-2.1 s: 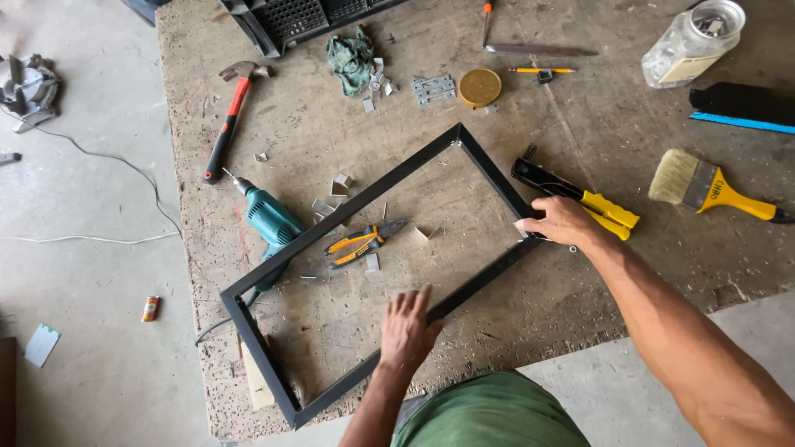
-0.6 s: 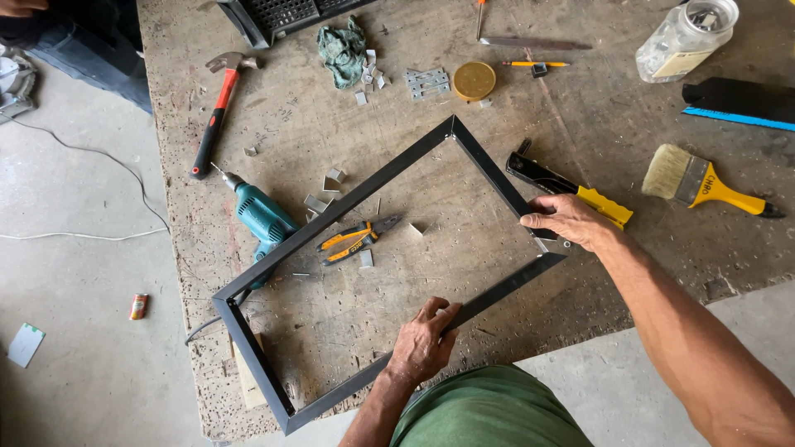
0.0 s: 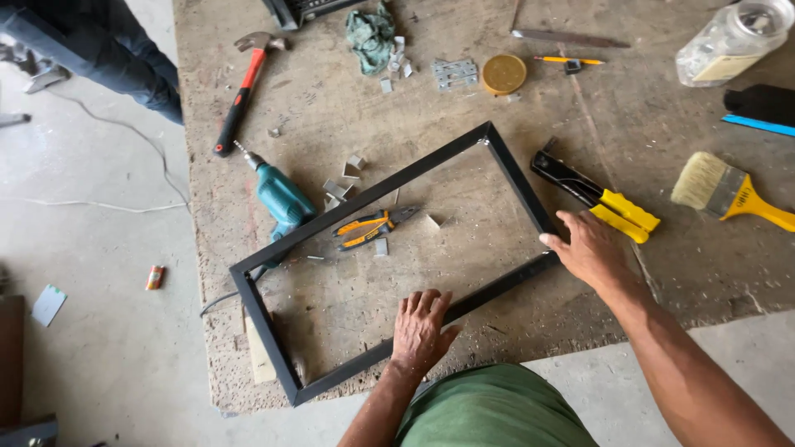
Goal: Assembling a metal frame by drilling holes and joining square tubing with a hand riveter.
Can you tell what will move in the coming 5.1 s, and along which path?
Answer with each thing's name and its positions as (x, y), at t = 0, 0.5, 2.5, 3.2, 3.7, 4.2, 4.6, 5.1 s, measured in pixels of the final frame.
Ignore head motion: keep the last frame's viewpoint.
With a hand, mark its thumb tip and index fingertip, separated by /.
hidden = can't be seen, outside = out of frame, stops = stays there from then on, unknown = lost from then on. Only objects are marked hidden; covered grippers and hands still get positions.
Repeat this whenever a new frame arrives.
black rectangular metal tube frame: (394, 263) (414, 252) (310, 390) (231, 420) (418, 290) (400, 280) (397, 275) (401, 266)
left hand: (459, 328)/(451, 295) (278, 342)/(245, 348) (176, 378)/(189, 373) (145, 427)/(156, 377) (125, 417)/(153, 397) (112, 394)/(136, 362) (124, 370)/(144, 345) (146, 346)/(166, 313)
right hand: (545, 236)/(561, 213) (537, 217)/(552, 210) unknown

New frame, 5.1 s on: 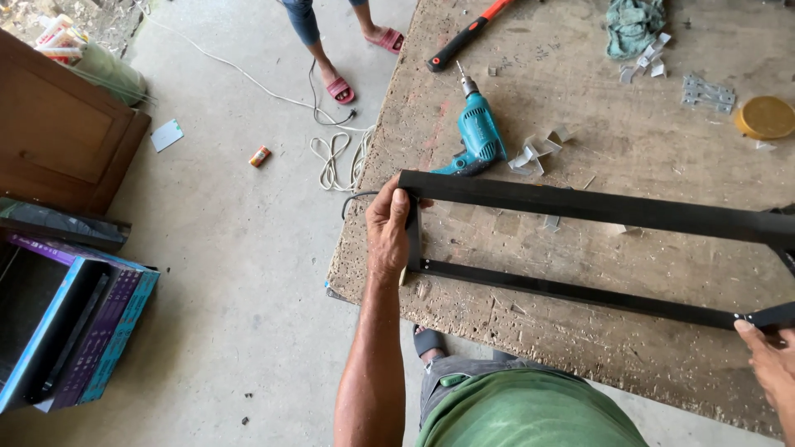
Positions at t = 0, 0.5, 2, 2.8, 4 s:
black rectangular metal tube frame: (590, 251) (606, 246) (578, 297) (583, 302) (605, 294)
left hand: (401, 193)/(415, 176) (408, 203)/(413, 188) (437, 241)/(427, 236) (716, 267)/(740, 237) (753, 256)/(769, 237)
right hand: (738, 318)/(751, 330) (741, 331)/(751, 354) (751, 406)/(766, 406) (744, 282)/(773, 261) (735, 281)/(760, 260)

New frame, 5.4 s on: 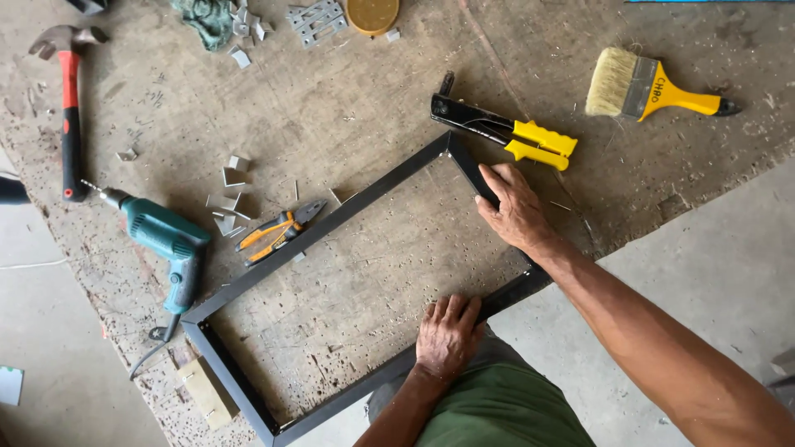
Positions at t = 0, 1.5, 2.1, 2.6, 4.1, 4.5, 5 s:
black rectangular metal tube frame: (369, 292) (353, 294) (334, 297) (319, 303) (351, 304) (338, 307) (351, 290)
left hand: (483, 321)/(477, 301) (288, 436)/(259, 433) (284, 433)/(285, 423) (291, 424)/(293, 416) (271, 446)/(270, 431) (249, 417)/(217, 428) (219, 322)/(191, 324)
right hand: (478, 197)/(480, 167) (374, 212)/(358, 170) (222, 323)/(201, 309) (208, 323)/(191, 302) (222, 305)/(192, 305) (232, 306)/(201, 295) (229, 303)/(202, 298)

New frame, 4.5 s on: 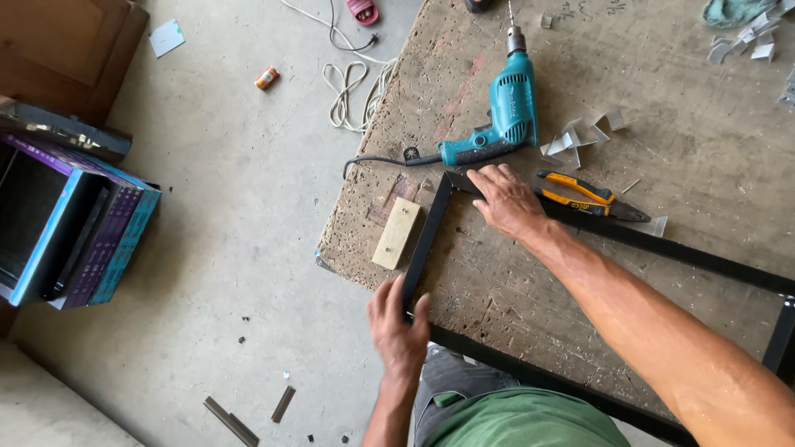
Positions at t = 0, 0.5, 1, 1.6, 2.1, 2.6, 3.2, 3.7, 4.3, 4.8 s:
black rectangular metal tube frame: (596, 310) (597, 304) (599, 297) (597, 294) (596, 293) (597, 297) (597, 305) (595, 309) (599, 319) (591, 315)
left hand: (428, 294)/(402, 275) (453, 202)/(438, 181) (455, 202)/(444, 181) (457, 202)/(444, 181) (458, 201)/(445, 181) (455, 203)/(450, 164) (462, 201)/(454, 167) (470, 200)/(465, 174) (479, 201)/(467, 172) (471, 201)/(461, 171)
right hand: (474, 203)/(468, 171) (474, 198)/(462, 173) (476, 197)/(458, 174) (477, 198)/(459, 175) (478, 199)/(460, 175) (478, 199)/(460, 175) (665, 252)/(675, 231) (787, 324)/outside (773, 299)/outside (771, 297)/outside

